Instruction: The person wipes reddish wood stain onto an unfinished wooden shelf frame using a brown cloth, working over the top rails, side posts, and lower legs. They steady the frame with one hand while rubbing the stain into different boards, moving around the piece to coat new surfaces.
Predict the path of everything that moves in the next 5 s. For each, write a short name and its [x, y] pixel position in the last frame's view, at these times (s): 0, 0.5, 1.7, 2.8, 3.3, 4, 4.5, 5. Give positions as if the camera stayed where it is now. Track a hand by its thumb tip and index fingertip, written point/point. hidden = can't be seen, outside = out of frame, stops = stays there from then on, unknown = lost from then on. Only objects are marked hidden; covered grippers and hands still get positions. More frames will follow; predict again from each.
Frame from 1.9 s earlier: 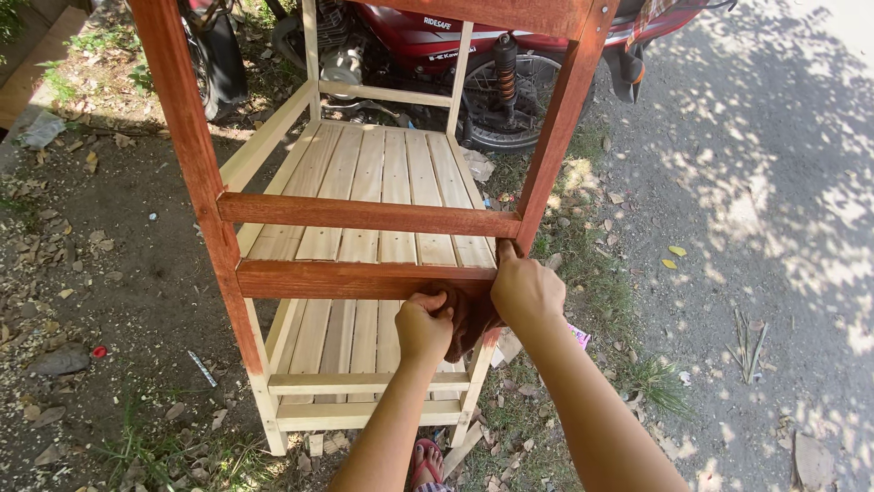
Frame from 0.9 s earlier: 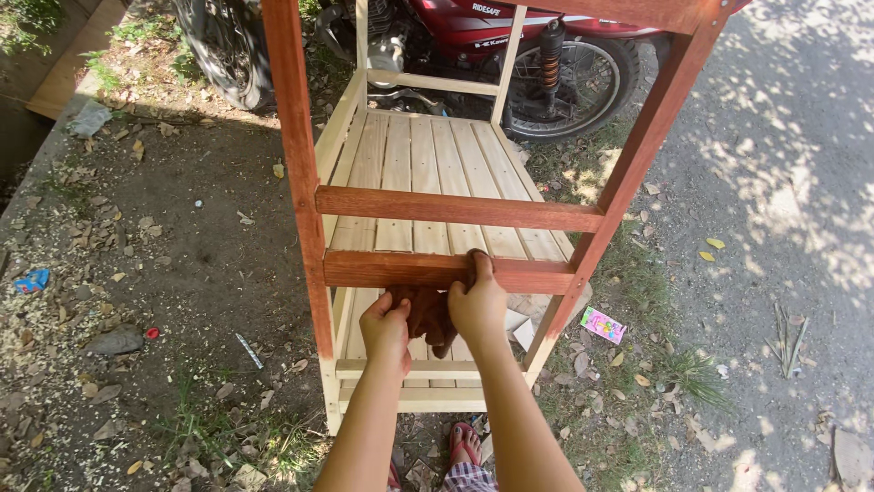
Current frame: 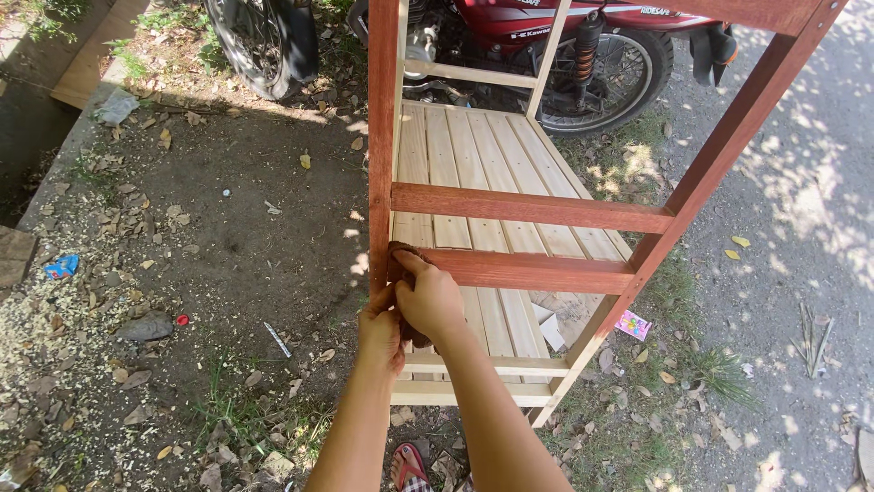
brown cloth: [406, 294] [435, 301] [536, 264] [619, 269] [582, 335] [566, 356] [611, 288] [557, 360]
left hand: [403, 310]/[408, 276] [410, 290]/[404, 268] [428, 318]/[431, 301] [552, 300]/[516, 267] [534, 334]/[526, 297] [536, 343]/[529, 315] [541, 336]/[534, 311] [539, 330]/[533, 305]
right hand: [402, 284]/[399, 251] [452, 317]/[461, 279] [536, 273]/[544, 261] [583, 283]/[640, 258] [576, 326]/[613, 304] [560, 351]/[597, 331] [616, 278]/[653, 274] [557, 357]/[583, 345]

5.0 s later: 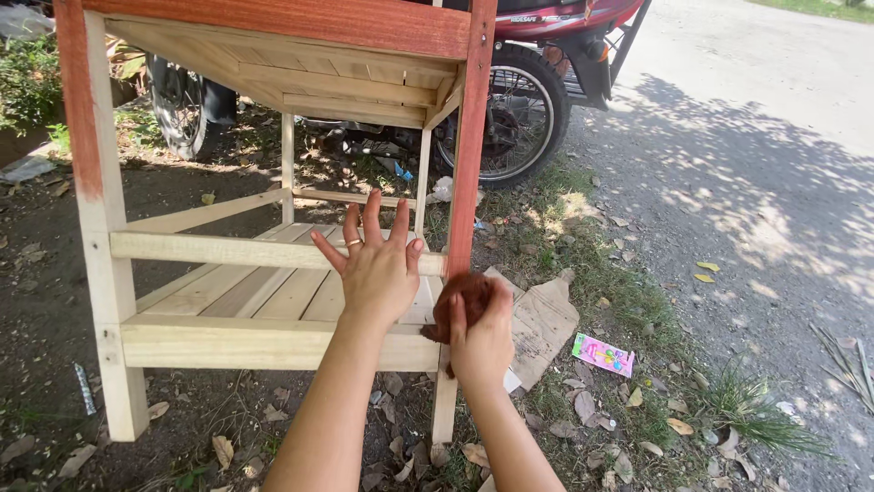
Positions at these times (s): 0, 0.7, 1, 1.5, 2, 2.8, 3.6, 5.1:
brown cloth: [460, 306] [466, 202] [459, 354] [462, 236] [446, 384] [447, 386] [453, 380] [398, 425]
left hand: [416, 239]/[403, 205] [417, 214]/[401, 180] [416, 214]/[404, 184] [425, 299]/[406, 249] [417, 322]/[403, 278] [418, 324]/[398, 278] [417, 341]/[399, 303] [380, 365]/[394, 388]
right hand: [458, 299]/[493, 278] [459, 189]/[496, 174] [448, 353]/[481, 329] [456, 223]/[489, 209] [443, 372]/[476, 349] [442, 380]/[474, 357] [462, 363]/[471, 351] [444, 356]/[431, 356]

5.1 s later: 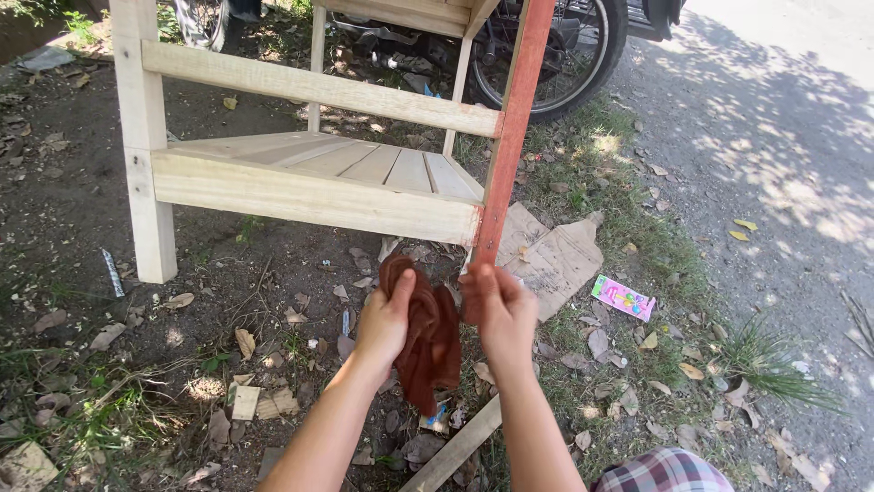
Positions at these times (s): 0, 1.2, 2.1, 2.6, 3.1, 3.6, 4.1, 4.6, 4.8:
brown cloth: [426, 332] [459, 296] [461, 299] [456, 286] [457, 290] [460, 292] [444, 329] [451, 282] [454, 293]
left hand: [414, 272]/[423, 299] [469, 248]/[470, 245] [475, 268]/[476, 259] [471, 296]/[472, 283] [481, 269]/[481, 278] [475, 283]/[473, 272] [460, 336]/[455, 328] [478, 292]/[470, 281] [467, 322]/[468, 300]
right hand: [482, 267]/[466, 269] [503, 212]/[506, 202] [510, 210]/[498, 197] [510, 210]/[499, 197] [512, 212]/[501, 200] [509, 212]/[503, 199] [508, 214]/[514, 200] stops

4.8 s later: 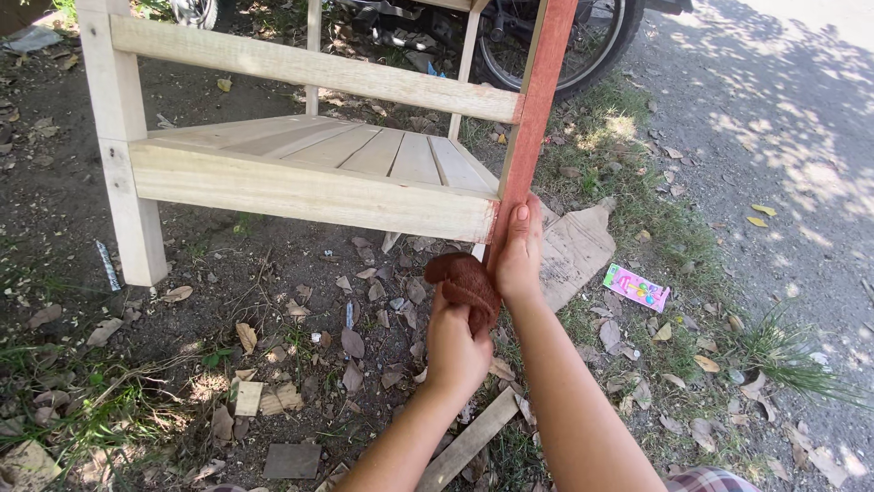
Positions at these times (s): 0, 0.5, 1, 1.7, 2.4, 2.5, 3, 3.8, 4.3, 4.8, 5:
brown cloth: [464, 287] [449, 305] [462, 317] [466, 277] [494, 231] [491, 235] [482, 230] [493, 285] [505, 354] [491, 211] [478, 219]
left hand: [478, 319]/[479, 295] [468, 320]/[466, 302] [484, 265]/[487, 248] [489, 289]/[488, 273] [501, 266]/[500, 254] [499, 264]/[499, 253] [490, 223]/[510, 229] [406, 279]/[418, 222] [408, 279]/[420, 218] [445, 259]/[418, 210] [422, 268]/[418, 215]
right hand: [525, 197]/[527, 180] [518, 198]/[528, 185] [512, 200]/[515, 184] [510, 197]/[502, 183] [511, 334]/[507, 275] [474, 359]/[482, 325] [478, 235]/[521, 191] [521, 253]/[547, 248] [551, 322]/[557, 308] [481, 193]/[515, 169] [442, 254]/[492, 187]

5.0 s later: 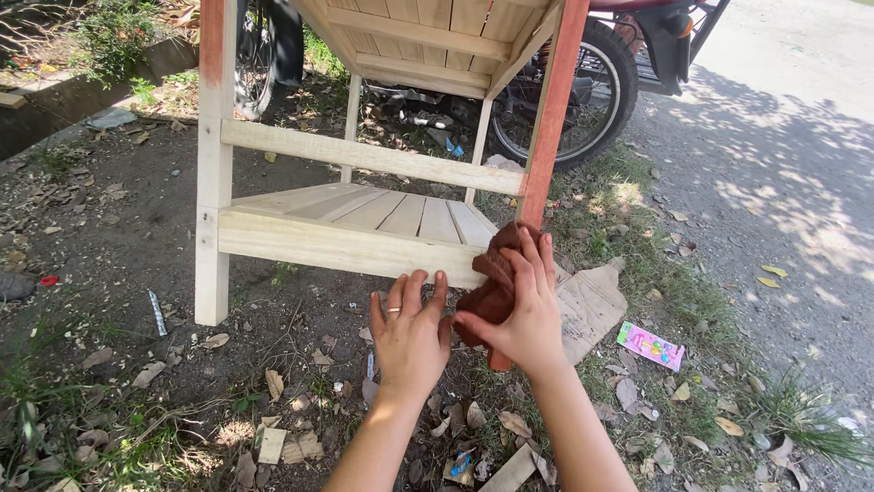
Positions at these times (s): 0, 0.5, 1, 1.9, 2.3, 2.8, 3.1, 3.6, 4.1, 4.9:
brown cloth: [494, 280] [506, 294] [501, 278] [217, 219] [340, 245] [279, 239] [233, 234] [486, 279] [561, 309] [528, 191]
left hand: [444, 322]/[442, 276] [423, 328]/[442, 274] [383, 300]/[391, 257] [238, 281]/[210, 275] [245, 275]/[223, 259] [243, 279]/[222, 261] [237, 276]/[216, 262] [383, 310]/[373, 230] [393, 310]/[372, 244] [369, 274]/[354, 222]
right hand: [463, 310]/[506, 253] [509, 292]/[536, 262] [468, 297]/[517, 257] [201, 252]/[176, 201] [353, 287]/[310, 246] [271, 278]/[247, 244] [229, 272]/[195, 241] [469, 291]/[470, 262] [549, 311]/[568, 285] [498, 205]/[550, 168]

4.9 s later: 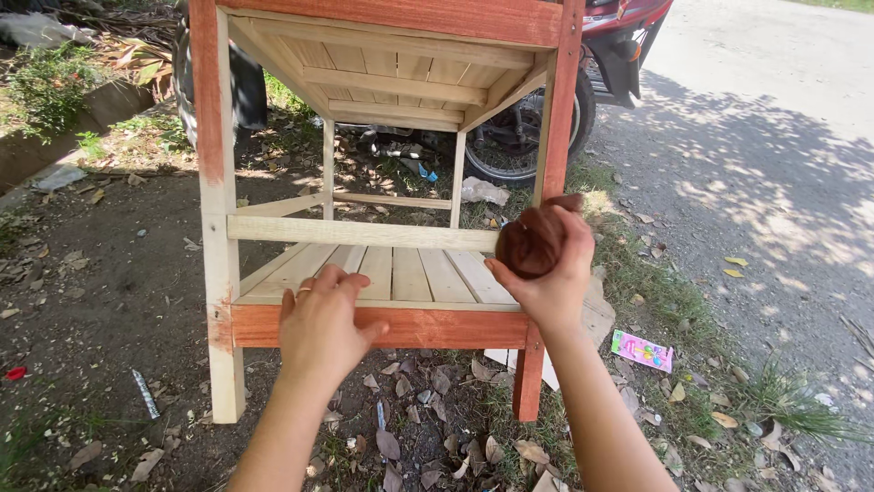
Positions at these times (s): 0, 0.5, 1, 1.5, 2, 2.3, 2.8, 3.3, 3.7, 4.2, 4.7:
brown cloth: [534, 241] [214, 213] [505, 244] [238, 210] [163, 172] [184, 341] [179, 218] [184, 396] [198, 362] [203, 386] [201, 374]
left hand: [382, 333]/[360, 281] [218, 320]/[186, 285] [250, 288]/[212, 259] [229, 300]/[192, 260] [164, 325]/[121, 283] [125, 363]/[86, 320] [224, 389]/[240, 394] [157, 404]/[208, 381] [150, 413]/[228, 382] [151, 416]/[216, 387] [144, 411]/[219, 390]
right hand: [505, 254]/[554, 219] [182, 246]/[168, 180] [502, 242]/[516, 213] [217, 227]/[207, 184] [159, 170]/[128, 120] [174, 368]/[143, 348] [184, 231]/[137, 195] [195, 407]/[156, 391] [200, 396]/[157, 386] [212, 417]/[174, 412] [205, 406]/[166, 394]

